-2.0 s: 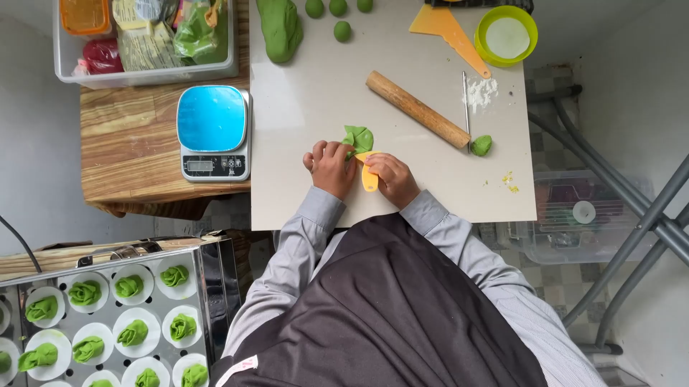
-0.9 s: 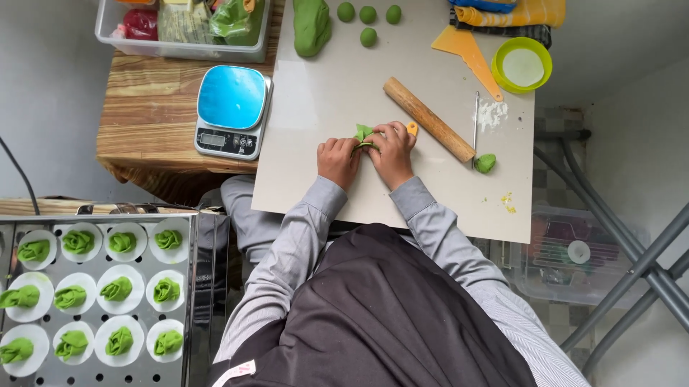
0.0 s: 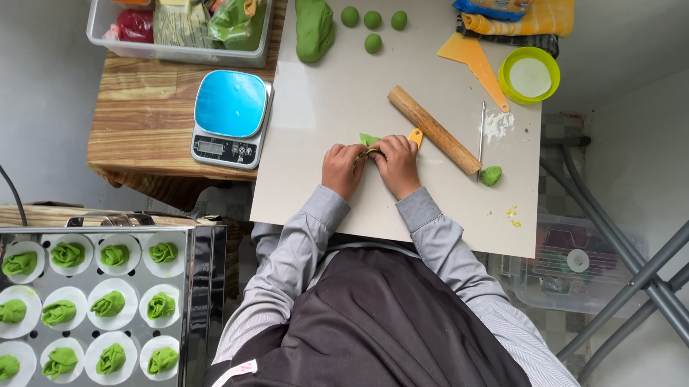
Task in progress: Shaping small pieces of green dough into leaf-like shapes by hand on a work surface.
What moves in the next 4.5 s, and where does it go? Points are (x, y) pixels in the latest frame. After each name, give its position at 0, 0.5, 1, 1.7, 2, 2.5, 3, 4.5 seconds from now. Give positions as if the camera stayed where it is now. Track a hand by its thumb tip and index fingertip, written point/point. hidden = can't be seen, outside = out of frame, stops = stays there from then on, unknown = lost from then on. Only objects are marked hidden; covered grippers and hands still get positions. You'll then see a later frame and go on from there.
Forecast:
folded green dough piece: (368, 145) (368, 143) (367, 144) (366, 144) (366, 144) (367, 148) (367, 148) (355, 158)
left hand: (364, 156)/(365, 151) (360, 151)/(358, 149) (358, 151)/(357, 149) (359, 153)/(357, 155) (357, 154)/(357, 156) (355, 153)/(357, 143) (360, 160)/(357, 139) (348, 139)/(357, 143)
right hand: (368, 152)/(370, 149) (368, 152)/(372, 148) (371, 150)/(373, 148) (373, 147)/(376, 147) (373, 147)/(375, 148) (380, 144)/(378, 136) (380, 146)/(377, 139) (354, 175)/(359, 156)

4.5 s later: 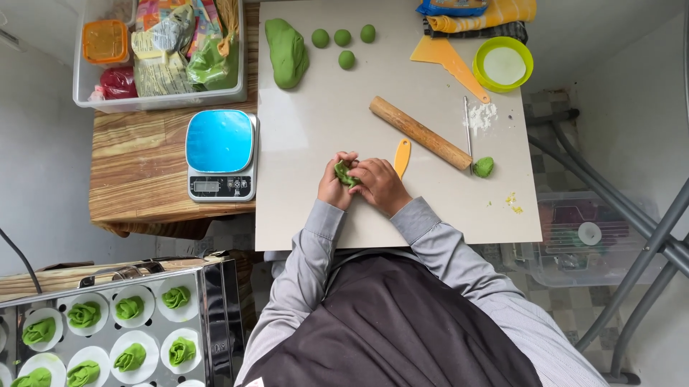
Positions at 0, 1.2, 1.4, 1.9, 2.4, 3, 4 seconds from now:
folded green dough piece: (346, 173) (334, 167) (337, 170) (373, 181) (509, 161) (499, 161) (497, 162)
small green dough ball: (347, 59) (347, 59) (347, 59) (347, 59) (347, 59) (349, 58) (362, 150)
left hand: (337, 156)/(345, 158) (341, 158)/(332, 149) (344, 159)/(342, 153) (328, 178)/(356, 152) (337, 72)/(330, 64) (354, 65)/(344, 53) (360, 151)/(359, 132)
right hand: (348, 190)/(350, 171) (367, 167)/(368, 153) (367, 168)/(366, 157) (366, 192)/(365, 166) (497, 168)/(512, 149) (487, 164)/(503, 145) (361, 160)/(368, 150)

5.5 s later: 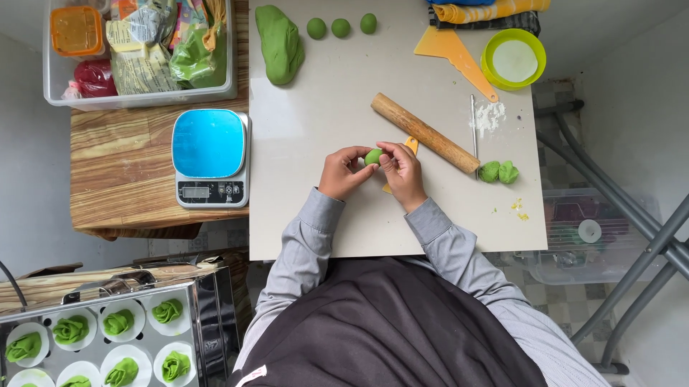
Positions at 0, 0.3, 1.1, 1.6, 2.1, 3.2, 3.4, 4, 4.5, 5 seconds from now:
left hand: (377, 167)/(372, 153) (379, 164)/(374, 150) (379, 164)/(374, 157) (381, 159)/(371, 143) (377, 154)/(374, 150) (378, 159)/(374, 154) (381, 158)/(377, 145) (369, 149)/(369, 145) (380, 158)/(377, 158) (379, 155)/(377, 151)

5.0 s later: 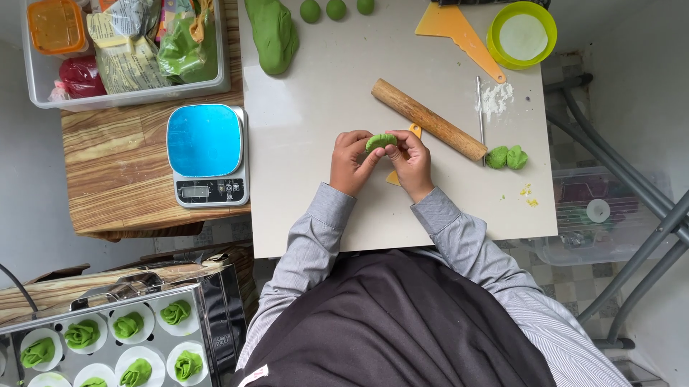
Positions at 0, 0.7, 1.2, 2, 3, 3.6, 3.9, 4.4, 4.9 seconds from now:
right hand: (388, 145)/(388, 134) (383, 147)/(380, 141) (384, 151)/(385, 135) (385, 149)/(383, 145) stops

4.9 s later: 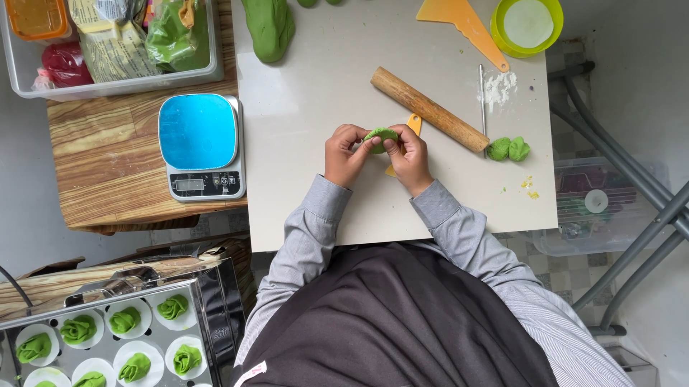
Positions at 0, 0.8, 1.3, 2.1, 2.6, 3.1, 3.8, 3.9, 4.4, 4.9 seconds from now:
left hand: (378, 137)/(373, 138) (374, 131)/(372, 134) (380, 137)/(377, 137) (383, 140)/(378, 127) (379, 139)/(372, 141) (380, 136)/(373, 136) (385, 142)/(380, 125) (385, 143)/(384, 129) (384, 141)/(381, 133) (374, 132)/(369, 136)
right hand: (387, 137)/(385, 138) (373, 146)/(379, 140) (380, 139)/(381, 138) (386, 136)/(382, 133) (384, 139)/(384, 145) (392, 135)/(386, 136) (385, 138)/(379, 137) (387, 137)/(385, 136) (392, 137)/(384, 128) (379, 143)/(388, 122)

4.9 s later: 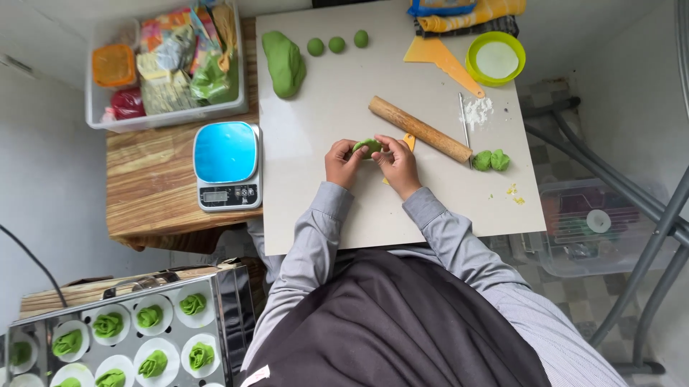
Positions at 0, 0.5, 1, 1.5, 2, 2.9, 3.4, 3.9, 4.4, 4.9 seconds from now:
small green dough ball: (367, 147) (366, 157) (366, 162) (367, 158) (369, 154) (369, 157) (364, 156) stops
left hand: (366, 146)/(362, 150) (367, 157)/(362, 150) (367, 159)/(361, 157) (360, 154)/(360, 151) (360, 154)/(357, 157) (368, 162)/(365, 156) (369, 162)/(363, 154) (371, 162)/(363, 160) (362, 159)/(357, 154) (358, 157)/(354, 156)
right hand: (370, 153)/(377, 137) (374, 156)/(375, 151) (372, 158)/(371, 149) (371, 155)/(373, 153) (367, 160)/(372, 139) (372, 157)/(369, 152) (372, 156)/(374, 156) (373, 155)/(374, 155) (363, 161)/(368, 154) (362, 163)/(368, 147)

